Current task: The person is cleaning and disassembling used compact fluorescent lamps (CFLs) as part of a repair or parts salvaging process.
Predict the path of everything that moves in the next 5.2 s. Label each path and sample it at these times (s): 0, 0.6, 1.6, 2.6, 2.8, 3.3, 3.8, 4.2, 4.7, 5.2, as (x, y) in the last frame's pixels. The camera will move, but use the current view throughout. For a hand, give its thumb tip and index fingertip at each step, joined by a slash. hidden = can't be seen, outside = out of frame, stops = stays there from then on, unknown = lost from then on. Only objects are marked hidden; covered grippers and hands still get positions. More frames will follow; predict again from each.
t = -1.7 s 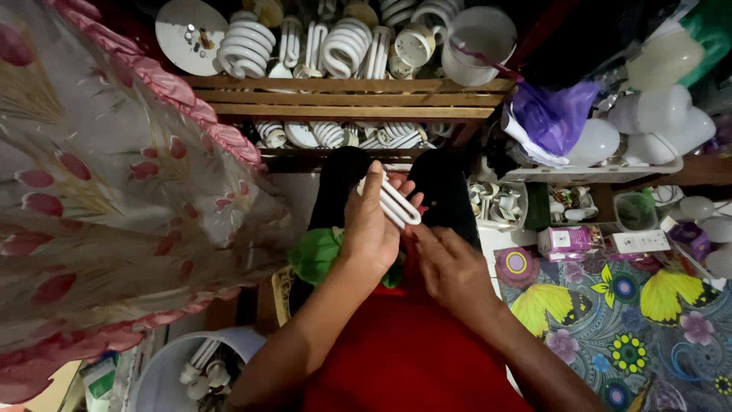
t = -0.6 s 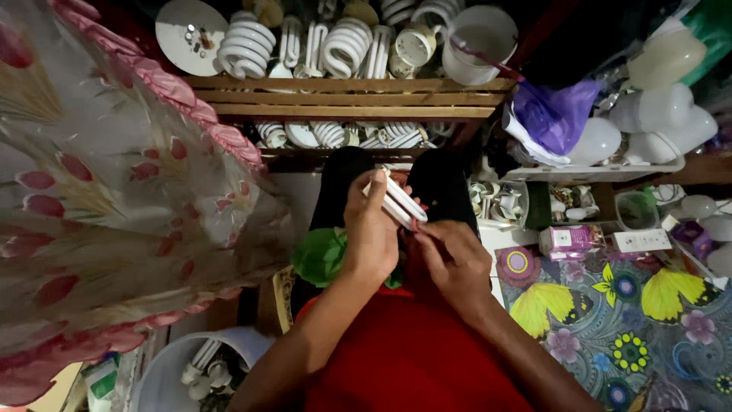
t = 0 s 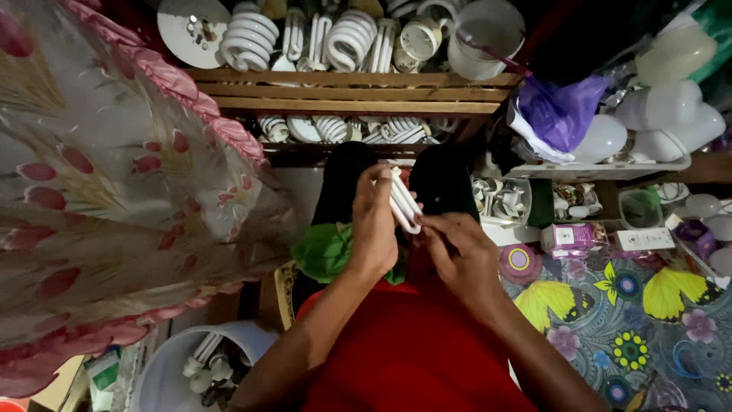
white U-tube CFL bulb: (401, 201) (402, 213) (399, 216) (395, 205) (385, 191) (387, 196) (388, 200) (388, 203) (395, 210) (402, 212)
red cleaning cloth: (419, 238) (416, 242) (417, 243) (412, 239) (399, 235) (407, 237) (414, 245) (414, 247) (416, 239) (417, 232)
left hand: (387, 172)/(387, 169) (408, 176)/(402, 178) (408, 177)/(405, 187) (394, 169)/(394, 177) (373, 156)/(377, 166) (372, 157)/(387, 177) (369, 167)/(386, 166) (377, 171)/(385, 166) (384, 179)/(398, 183) (395, 177)/(406, 176)
right hand: (427, 230)/(421, 220) (416, 238)/(414, 221) (416, 216)/(412, 211) (409, 231)/(405, 226) (402, 242)/(399, 237) (408, 230)/(409, 222) (404, 234)/(405, 231) (402, 226)/(402, 220) (415, 205)/(413, 197) (410, 205)/(411, 193)

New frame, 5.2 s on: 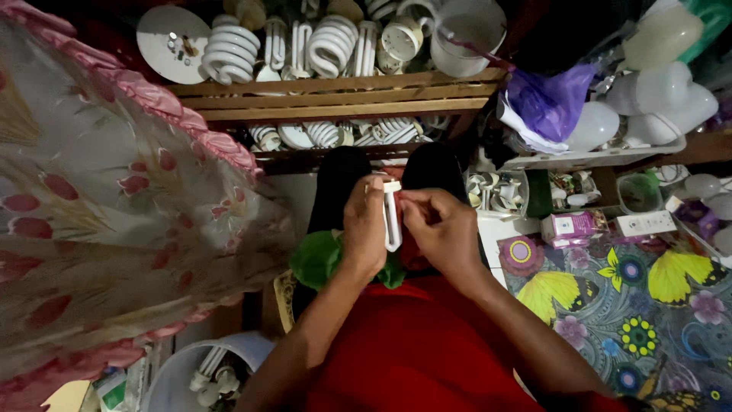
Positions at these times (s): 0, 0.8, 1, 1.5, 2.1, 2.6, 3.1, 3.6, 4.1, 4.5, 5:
white U-tube CFL bulb: (391, 215) (384, 214) (388, 216) (357, 191) (362, 194) (363, 195) (367, 194) (364, 199) (358, 199) (362, 201) (367, 201)
red cleaning cloth: (408, 235) (408, 246) (407, 232) (378, 241) (375, 231) (382, 233) (407, 226) (404, 232) (397, 232) (395, 247) (396, 247)
left hand: (382, 180)/(393, 179) (369, 179)/(383, 182) (385, 183)/(392, 185) (331, 150)/(355, 161) (338, 165)/(369, 170) (337, 161)/(362, 163) (337, 167)/(369, 180) (333, 175)/(364, 185) (326, 179)/(348, 186) (330, 175)/(372, 192) (342, 176)/(369, 177)
right hand: (399, 208)/(399, 196) (397, 240)/(397, 234) (395, 211)/(402, 207) (383, 250)/(379, 241) (391, 230)/(388, 220) (393, 226)/(392, 218) (392, 223)/(401, 216) (388, 227)/(394, 222) (380, 234)/(382, 222) (389, 226)/(388, 222) (395, 223)/(395, 221)

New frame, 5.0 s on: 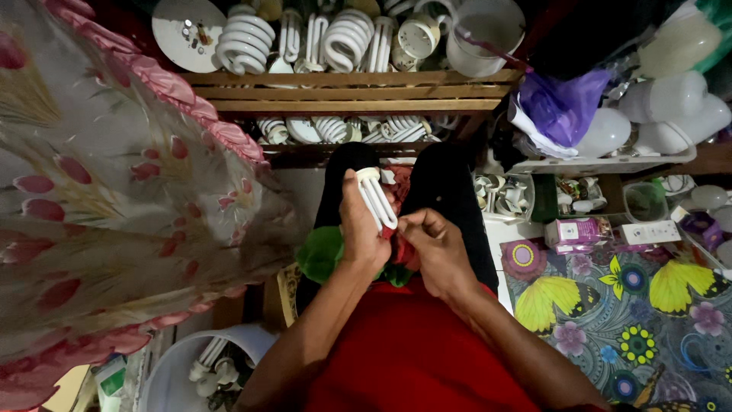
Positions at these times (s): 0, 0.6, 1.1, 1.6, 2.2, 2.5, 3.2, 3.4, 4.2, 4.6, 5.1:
white U-tube CFL bulb: (375, 199) (367, 198) (369, 200) (376, 202) (386, 207) (388, 210) (385, 207) (392, 211) (385, 212) stops
red cleaning cloth: (403, 246) (396, 235) (406, 233) (407, 249) (409, 249) (408, 249) (403, 241) (407, 235) (415, 238) (400, 234) (422, 238)
left hand: (352, 173)/(378, 175) (340, 172)/(371, 179) (338, 174)/(371, 189) (353, 173)/(357, 178) (368, 178)/(369, 182) (374, 181)/(377, 186) (373, 175)/(384, 185) (385, 178)/(393, 185) (378, 173)/(397, 192) (376, 178)/(391, 199) (376, 173)/(391, 197)
right hand: (403, 222)/(402, 220) (388, 238)/(391, 224) (391, 230)/(396, 224) (398, 225)/(397, 221) (402, 224)/(401, 223) (402, 219)/(403, 220) (402, 217)/(399, 208) (407, 215)/(405, 205) (425, 213)/(423, 201) (403, 210)/(398, 203) (412, 212)/(409, 205)

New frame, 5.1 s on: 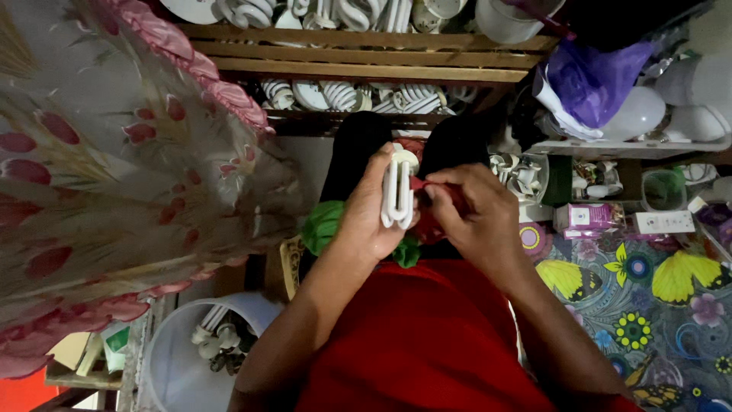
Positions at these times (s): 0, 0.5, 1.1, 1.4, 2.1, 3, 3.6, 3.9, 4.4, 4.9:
white U-tube CFL bulb: (399, 188) (399, 188) (407, 194) (402, 195) (410, 196) (403, 178) (335, 42) outside outside hidden
red cleaning cloth: (431, 214) (424, 223) (422, 192) (417, 218) (422, 235) (429, 236) stops
left hand: (394, 143)/(407, 170) (396, 139)/(404, 164) (405, 143)/(404, 159) (405, 146)/(405, 158) (421, 153)/(420, 166) (391, 143)/(396, 154) (311, 6)/(315, 23) outside outside (310, 14)/outside
right hand: (431, 188)/(429, 180) (414, 195)/(421, 199) (434, 178)/(431, 171) (420, 199)/(407, 195) (437, 219)/(416, 211) (418, 217)/(415, 195) (337, 69)/(344, 35) (325, 5)/outside outside outside

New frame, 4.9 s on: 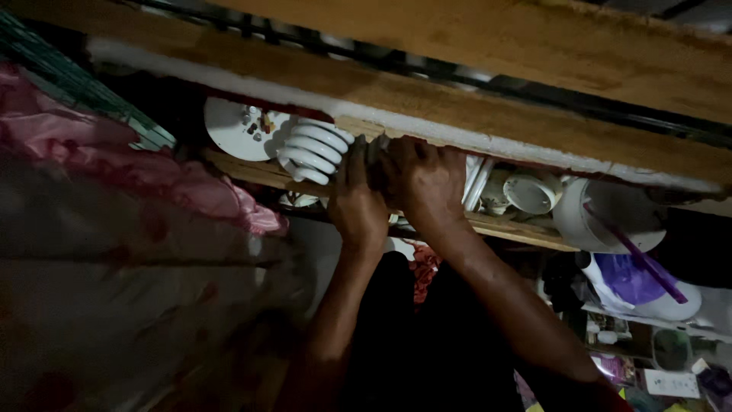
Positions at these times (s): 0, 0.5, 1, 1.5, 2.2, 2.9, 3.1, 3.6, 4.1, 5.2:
white U-tube CFL bulb: (371, 148) (373, 151) (375, 157) (373, 162) (354, 174) (407, 245) (478, 301) (515, 333) (517, 298) (519, 261)
purple toothbrush: (635, 252) (635, 252) (635, 252) (635, 252) (635, 252) (635, 252) (635, 252) (635, 252) (611, 232) (660, 289)
left hand: (371, 170)/(358, 139) (362, 170)/(355, 143) (381, 168)/(366, 147) (379, 181)/(361, 164) (330, 186)/(318, 181) (357, 246)/(359, 244) (433, 306)/(439, 306) (532, 303)/(530, 313) (526, 260)/(541, 274) (515, 225)/(533, 234)
right hand: (385, 159)/(402, 144) (390, 161)/(396, 146) (393, 154)/(398, 148) (405, 146)/(403, 133) (397, 151)/(395, 142) (440, 256)/(453, 210) (515, 296)/(519, 255) (620, 319)/(627, 308) (621, 271)/(615, 241) (675, 315)/(666, 296)

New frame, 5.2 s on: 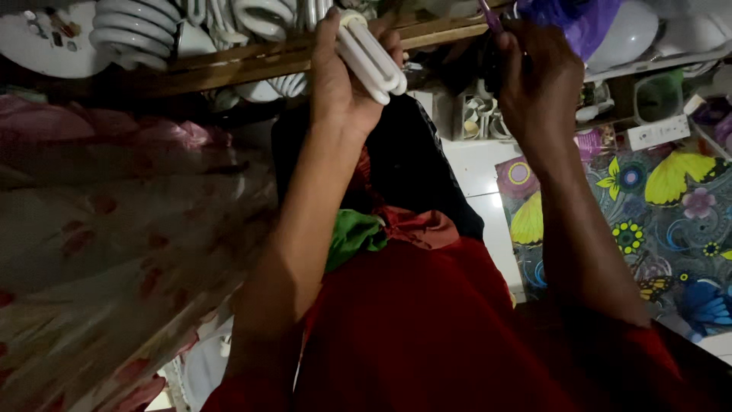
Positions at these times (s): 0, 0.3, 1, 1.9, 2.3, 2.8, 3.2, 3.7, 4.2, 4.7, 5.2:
white U-tube CFL bulb: (368, 57) (362, 46) (360, 42) (332, 45) (323, 69) (344, 83) (332, 93) (316, 81) (289, 114) (321, 110) (319, 112)
purple toothbrush: (489, 16) (451, 66) (421, 96) (389, 94) (379, 107) (388, 119) (371, 124) (354, 113) (357, 146) (367, 142) (357, 137)
left hand: (332, 15)/(370, 18) (323, 4)/(351, 11) outside/(343, 2) outside (272, 2)/(275, 22) (302, 37)/(307, 45) (285, 33)/(290, 51) (270, 42)/(279, 49) (243, 74)/(248, 67) (276, 70)/(290, 71) (277, 80)/(301, 75)
right hand: (507, 40)/(500, 21) (492, 96)/(474, 103) (446, 118)/(443, 105) (394, 107)/(384, 94) (394, 122)/(382, 96) (396, 130)/(393, 126) (367, 129)/(367, 121) (366, 127)/(370, 117) (380, 159)/(373, 146) (381, 160)/(381, 148) (368, 152)/(365, 136)

